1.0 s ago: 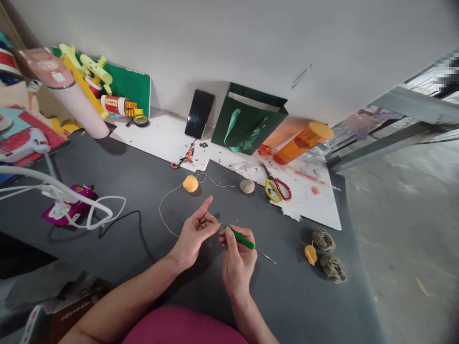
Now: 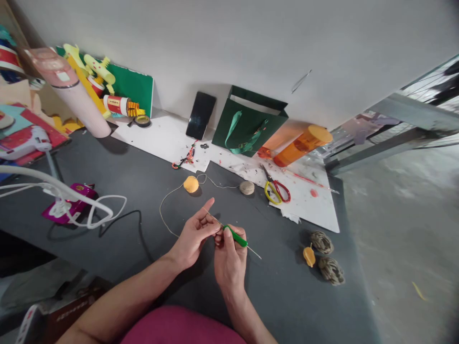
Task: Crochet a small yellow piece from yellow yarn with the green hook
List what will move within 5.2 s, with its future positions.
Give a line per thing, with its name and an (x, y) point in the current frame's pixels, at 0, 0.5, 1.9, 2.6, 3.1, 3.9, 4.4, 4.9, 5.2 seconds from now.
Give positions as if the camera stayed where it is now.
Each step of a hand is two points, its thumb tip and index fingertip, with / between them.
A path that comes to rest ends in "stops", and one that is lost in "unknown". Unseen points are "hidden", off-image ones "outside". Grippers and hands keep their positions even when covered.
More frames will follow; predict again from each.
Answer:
green crochet hook: (237, 238) (234, 236) (260, 240) (250, 230) (250, 238) (248, 239) (240, 254) (258, 238) (258, 230)
left hand: (222, 223)/(213, 198) (222, 223)/(209, 196) (223, 229)/(224, 208) (222, 234)/(230, 216) (226, 235)/(230, 214) (227, 230)/(224, 207) (224, 227)/(221, 206) (222, 227)/(222, 208) (223, 228)/(225, 211)
right hand: (227, 229)/(225, 231) (225, 229)/(223, 230) (245, 233)/(241, 235) (243, 228)/(238, 228) (233, 233)/(230, 231) (232, 232)/(230, 232) (223, 235)/(223, 235) (245, 232)/(241, 234) (247, 227)/(242, 229)

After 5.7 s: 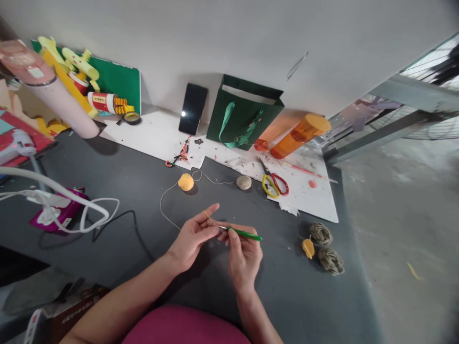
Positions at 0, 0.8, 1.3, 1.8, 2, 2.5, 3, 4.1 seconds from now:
green crochet hook: (246, 234) (257, 229) (248, 231) (242, 243) (252, 236) (247, 229) (238, 246) (247, 230)
left hand: (221, 227)/(220, 205) (219, 228)/(222, 210) (219, 225)/(224, 210) (220, 226)/(218, 203) (221, 227)/(220, 205) (223, 232)/(225, 210) (221, 226)/(218, 206) (224, 233)/(228, 214)
right hand: (230, 229)/(227, 229) (246, 226)/(241, 228) (233, 227)/(230, 229) (227, 232)/(224, 231) (239, 230)/(235, 231) (239, 225)/(232, 226) (224, 234)/(220, 230) (235, 227)/(230, 227)

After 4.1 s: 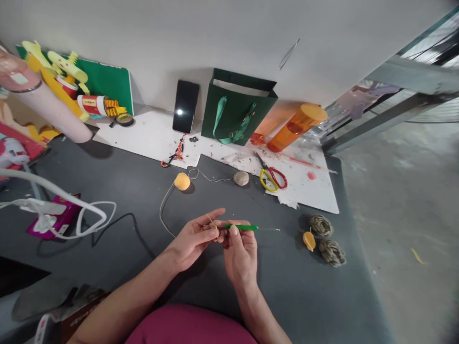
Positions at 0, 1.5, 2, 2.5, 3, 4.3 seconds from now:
green crochet hook: (244, 227) (244, 228) (232, 250) (251, 235) (243, 229) (248, 236)
left hand: (220, 232)/(224, 212) (214, 223)/(220, 207) (218, 226)/(215, 204) (217, 229)/(219, 207) (220, 234)/(224, 212) (217, 228)/(216, 205)
right hand: (232, 225)/(226, 225) (230, 225)/(226, 226) (219, 235)/(215, 231) (238, 231)/(233, 230) (231, 226)/(226, 227) (235, 230)/(230, 229)

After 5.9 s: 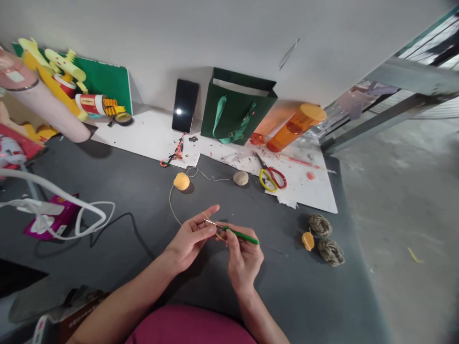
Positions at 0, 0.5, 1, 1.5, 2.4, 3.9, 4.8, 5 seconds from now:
green crochet hook: (244, 237) (251, 224) (243, 233) (237, 246) (245, 222) (252, 236) (242, 234) (234, 248)
left hand: (218, 228)/(219, 207) (218, 229)/(221, 212) (219, 227)/(221, 209) (218, 227)/(218, 206) (220, 234)/(226, 216) (217, 229)/(217, 206) (219, 227)/(217, 207) (218, 227)/(211, 199)
right hand: (229, 230)/(225, 228) (245, 221)/(238, 225) (229, 228)/(223, 229) (221, 234)/(219, 232) (239, 222)/(231, 224) (240, 231)/(235, 232) (229, 229)/(222, 227) (220, 234)/(216, 230)

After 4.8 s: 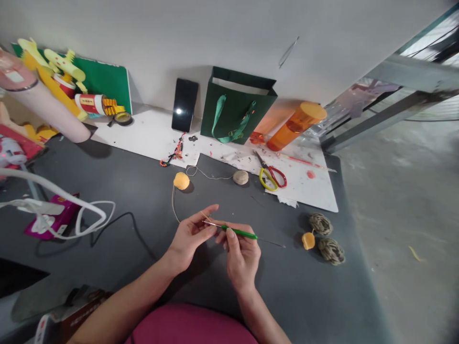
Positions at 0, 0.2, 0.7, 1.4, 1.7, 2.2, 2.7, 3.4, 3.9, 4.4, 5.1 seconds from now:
green crochet hook: (242, 233) (234, 247) (249, 236) (243, 231) (243, 229) (243, 235) (255, 227) (243, 234) (241, 235) (255, 226) (242, 224)
small yellow crochet piece: (216, 229) (215, 230) (214, 233) (217, 233) (215, 230) (213, 240) (212, 239) (216, 230) (216, 236) (214, 236) (216, 228)
left hand: (218, 226)/(217, 206) (217, 226)/(211, 199) (216, 227)/(212, 200) (221, 232)/(221, 209) (216, 224)/(219, 208) (218, 228)/(218, 204) (217, 226)/(218, 207) (218, 226)/(215, 205) (217, 228)/(219, 207) (216, 228)/(221, 209) (219, 225)/(223, 209)
right hand: (229, 228)/(222, 227) (220, 234)/(216, 230) (237, 231)/(232, 231) (231, 226)/(227, 228) (231, 225)/(224, 226) (229, 229)/(223, 227) (246, 223)/(241, 227) (229, 229)/(223, 226) (226, 229)/(223, 228) (247, 223)/(241, 227) (232, 222)/(227, 223)

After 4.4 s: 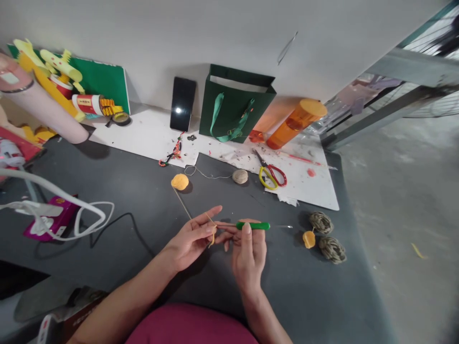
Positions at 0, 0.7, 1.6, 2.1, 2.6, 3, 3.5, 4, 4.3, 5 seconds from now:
green crochet hook: (254, 226) (241, 224) (247, 222) (247, 221) (246, 221) (245, 222) (243, 222) (245, 221) (244, 221) (248, 230)
small yellow crochet piece: (213, 236) (215, 228) (219, 224) (221, 224) (219, 223) (217, 224) (217, 226) (217, 226) (217, 224) (216, 230)
left hand: (215, 228)/(220, 209) (218, 225)/(222, 208) (220, 228)/(218, 208) (221, 231)/(222, 209) (218, 221)/(220, 206) (218, 223)/(220, 206) (219, 226)/(219, 207) (220, 226)/(217, 205) (220, 228)/(216, 206) (223, 240)/(219, 201)
right hand: (246, 223)/(240, 227) (231, 222)/(226, 222) (241, 219)/(235, 219) (242, 219)/(237, 219) (240, 221)/(234, 220) (238, 221)/(232, 220) (236, 221)/(230, 220) (238, 220)/(233, 219) (238, 219)/(232, 219) (240, 228)/(234, 226)

